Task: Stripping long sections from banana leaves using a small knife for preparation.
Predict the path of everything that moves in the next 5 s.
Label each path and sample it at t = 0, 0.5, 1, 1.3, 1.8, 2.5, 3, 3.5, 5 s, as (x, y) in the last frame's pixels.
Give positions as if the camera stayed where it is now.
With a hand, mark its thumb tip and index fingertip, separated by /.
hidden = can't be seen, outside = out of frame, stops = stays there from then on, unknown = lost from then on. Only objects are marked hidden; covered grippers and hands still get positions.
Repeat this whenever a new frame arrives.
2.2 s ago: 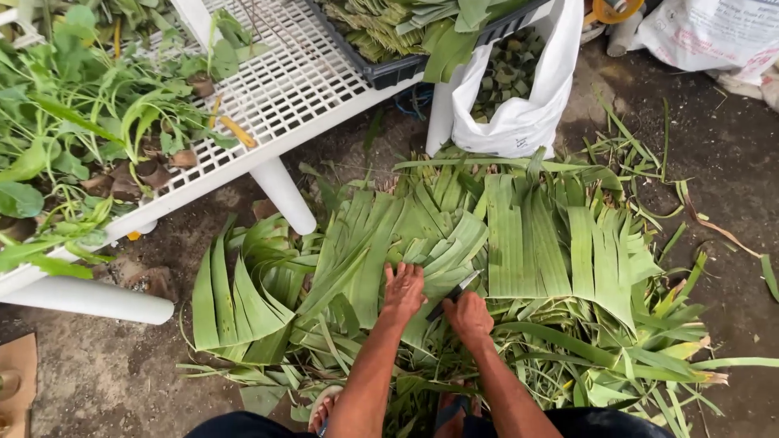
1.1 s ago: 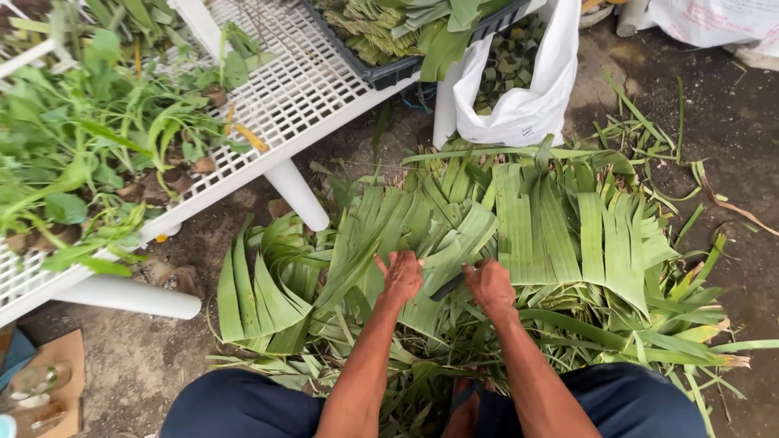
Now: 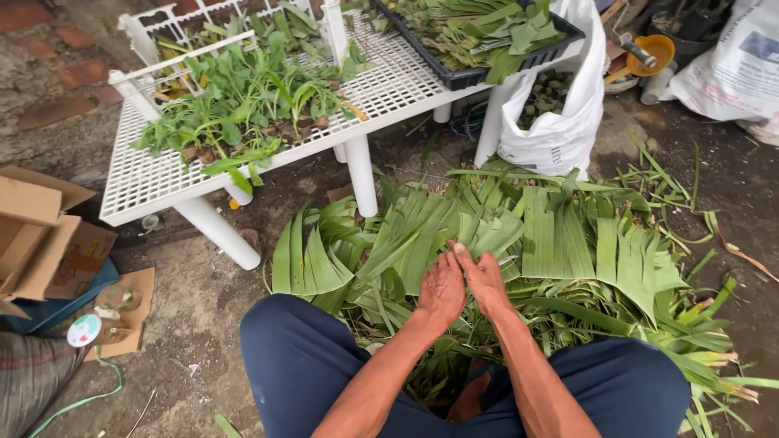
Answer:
bunch of banana leaf strips: (465, 235) (467, 250) (453, 261) (427, 237) (415, 231) (435, 227) (438, 226) (455, 224) (471, 225)
left hand: (456, 284)/(448, 252) (468, 239)/(458, 247) (462, 222)/(458, 246) (423, 203)/(442, 213) (396, 193)/(416, 198) (435, 221)/(440, 201) (443, 234)/(446, 209) (435, 232)/(441, 210) (425, 225)/(442, 220)
right hand: (463, 252)/(462, 255) (465, 242)/(462, 253) (455, 253)/(443, 262) (440, 281)/(429, 274) (442, 267)/(445, 257) (458, 254)/(449, 253) (451, 257)/(443, 255) (473, 247)/(469, 243) (481, 245)/(484, 237)

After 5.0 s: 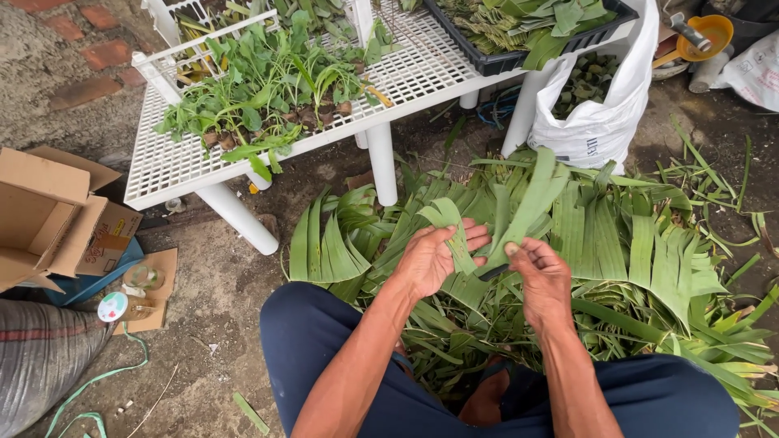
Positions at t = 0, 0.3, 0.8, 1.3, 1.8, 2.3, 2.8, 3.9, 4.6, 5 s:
small black-handled knife: (497, 271) (497, 271) hidden hidden hidden hidden hidden (502, 208) (619, 289) (537, 238)
bunch of banana leaf strips: (502, 225) (507, 224) (500, 227) (488, 229) (487, 230) (518, 224) (457, 236) (423, 167) (473, 192) (481, 193)
left hand: (454, 225)/(471, 220) (467, 243)/(472, 220) (460, 258)/(470, 208) (458, 264)/(467, 207) (464, 271)/(470, 208) (485, 294)/(474, 259) (463, 204)/(483, 213) (400, 122)/(423, 138) (454, 146)/(474, 168) (464, 152)/(483, 171)
right hand: (512, 247)/(515, 239) (516, 247)/(526, 231) (509, 258)/(509, 245) (491, 264)/(490, 252) (484, 269)/(483, 259) (511, 265)/(508, 255) (491, 271)/(482, 257) (508, 247)/(507, 259) (529, 271)/(507, 271) (518, 253)/(514, 252)

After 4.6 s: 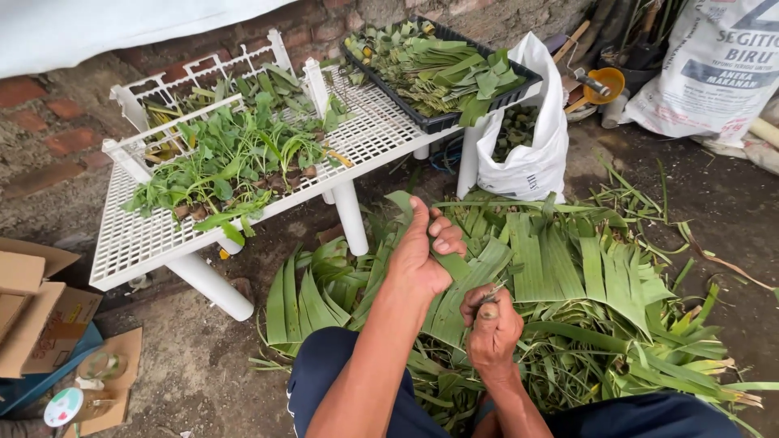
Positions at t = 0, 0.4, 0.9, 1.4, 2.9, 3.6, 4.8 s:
small black-handled knife: (492, 296) (476, 282) (487, 273) (497, 263) (494, 314) (481, 328) (531, 275)
bunch of banana leaf strips: (431, 237) (438, 237) (416, 224) (450, 224) (468, 216) (461, 220) (492, 247)
left hand: (408, 199)/(429, 216) (418, 203)/(437, 218) (407, 199)/(427, 215) (458, 222)/(466, 202) (454, 234)/(470, 203) (463, 228)/(476, 215) (479, 264)/(483, 254)
right hand: (488, 302)/(470, 305) (477, 287)/(474, 287) (478, 278)/(469, 276) (489, 273)/(483, 278) (502, 282)/(490, 276) (486, 299)/(480, 306) (537, 261)/(517, 232)

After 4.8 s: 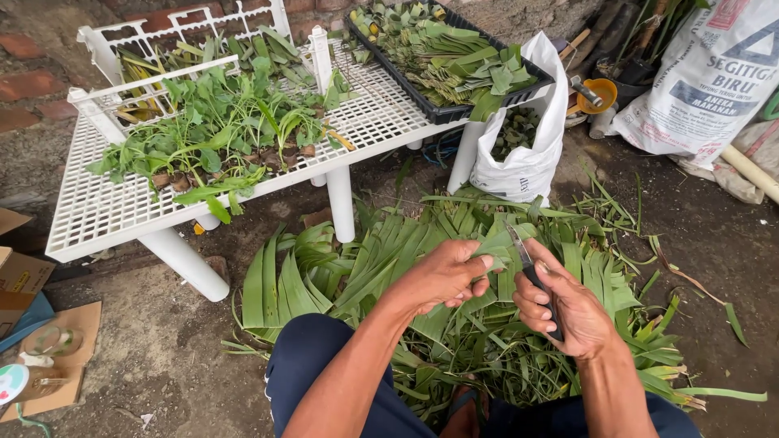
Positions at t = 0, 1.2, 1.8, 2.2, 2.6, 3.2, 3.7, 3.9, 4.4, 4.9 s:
small black-handled knife: (533, 279) (507, 259) (582, 276) (533, 291) (484, 301) (472, 311) (562, 257) (570, 282) (525, 297) (515, 288)
bunch of banana leaf strips: (497, 247) (491, 242) (436, 288) (414, 224) (327, 128) (467, 45) hidden hidden hidden hidden
left hand: (484, 264)/(485, 254) (489, 251)/(489, 246) (449, 336)/(425, 308) (409, 233)/(406, 229) (328, 112)/(336, 110) (470, 45)/(462, 39) (450, 82)/(433, 88) (423, 199)/(419, 199) (410, 218)/(400, 217) (393, 223)/(381, 220)
right hand: (541, 266)/(522, 234) (511, 274)/(508, 236) (586, 289)/(604, 250) (532, 303)/(533, 271) (488, 317)/(485, 292) (467, 338)/(471, 321) (544, 289)/(538, 279) (557, 306)/(552, 289) (519, 314)/(521, 303) (516, 302)/(543, 282)

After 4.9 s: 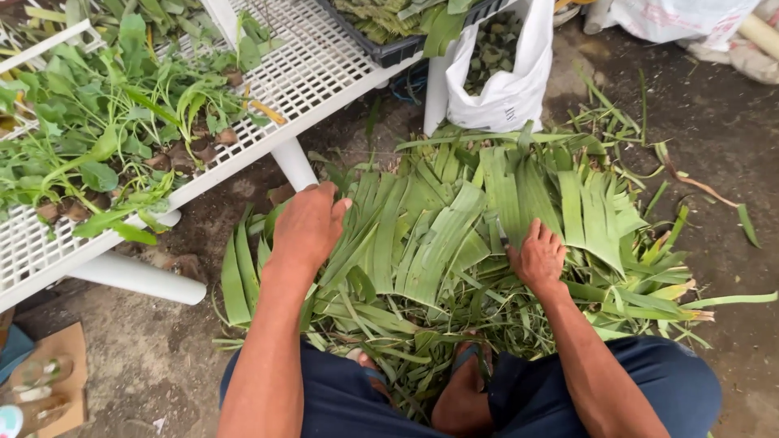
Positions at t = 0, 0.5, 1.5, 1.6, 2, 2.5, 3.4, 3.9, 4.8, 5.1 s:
small black-handled knife: (504, 240) (488, 244) stops
wide banana leaf section: (443, 243) (443, 243) (448, 227) (427, 224) (427, 217) (433, 231) (447, 233) (449, 237) (414, 236) (419, 232)
narrow banana leaf strip: hidden hidden hidden hidden hidden hidden hidden hidden (439, 263) (461, 252)
left hand: (343, 203)/(332, 199) (347, 205)/(335, 200) (412, 260)/(419, 255) (406, 259)/(413, 250) (404, 265)/(406, 250) (414, 274)/(411, 258) (423, 281)/(419, 266) (426, 279)/(422, 262) (398, 270)/(397, 258) (398, 271)/(406, 267)
right hand: (509, 249)/(537, 222) (427, 302)/(443, 315) (461, 285)/(453, 290) (472, 273)/(467, 277) (492, 260)/(478, 284) (452, 276)/(450, 267) (454, 279)/(458, 282) (451, 273)/(454, 277) (427, 257)/(432, 264) (441, 248)/(450, 255)

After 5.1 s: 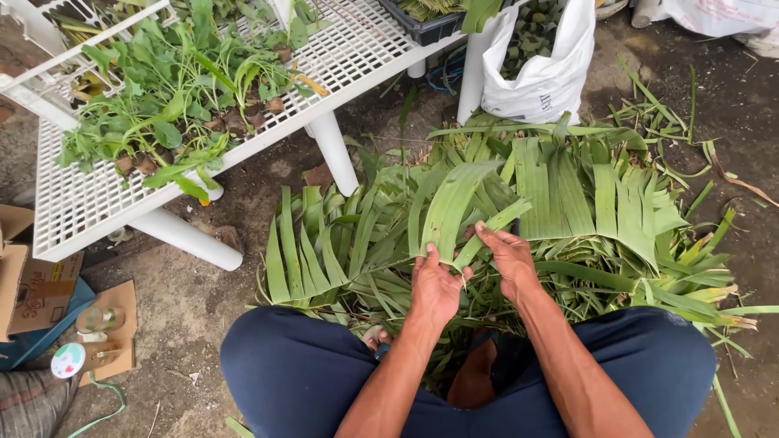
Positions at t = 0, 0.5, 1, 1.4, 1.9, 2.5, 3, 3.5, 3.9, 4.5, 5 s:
wide banana leaf section: (450, 211) (459, 214) (449, 223) (453, 221) (459, 222) (470, 222) (469, 222) (472, 225) (467, 213) (449, 226) (448, 236)
narrow banana leaf strip: (491, 229) (504, 227) (558, 210) (613, 212) (492, 228) (499, 226) (496, 225) (500, 222) (679, 220) (515, 228) (570, 209)
left hand: (428, 242)/(436, 240) (445, 240)/(453, 253) (447, 243)/(447, 244) (444, 247)/(445, 242) (447, 251)/(451, 244) (455, 256)/(456, 248) (456, 254)/(453, 248) (459, 256)/(458, 253) (447, 254)/(452, 248) (438, 253)/(443, 251) (448, 259)/(454, 262)
right hand: (471, 224)/(479, 232) (487, 213)/(490, 223) (535, 209)/(542, 246) (571, 204)/(551, 215) (472, 235)/(470, 237) (472, 249)/(475, 244) (468, 248)/(471, 248) (471, 241)/(473, 238) (666, 192)/(658, 197) (474, 232)/(475, 243) (554, 204)/(559, 209)

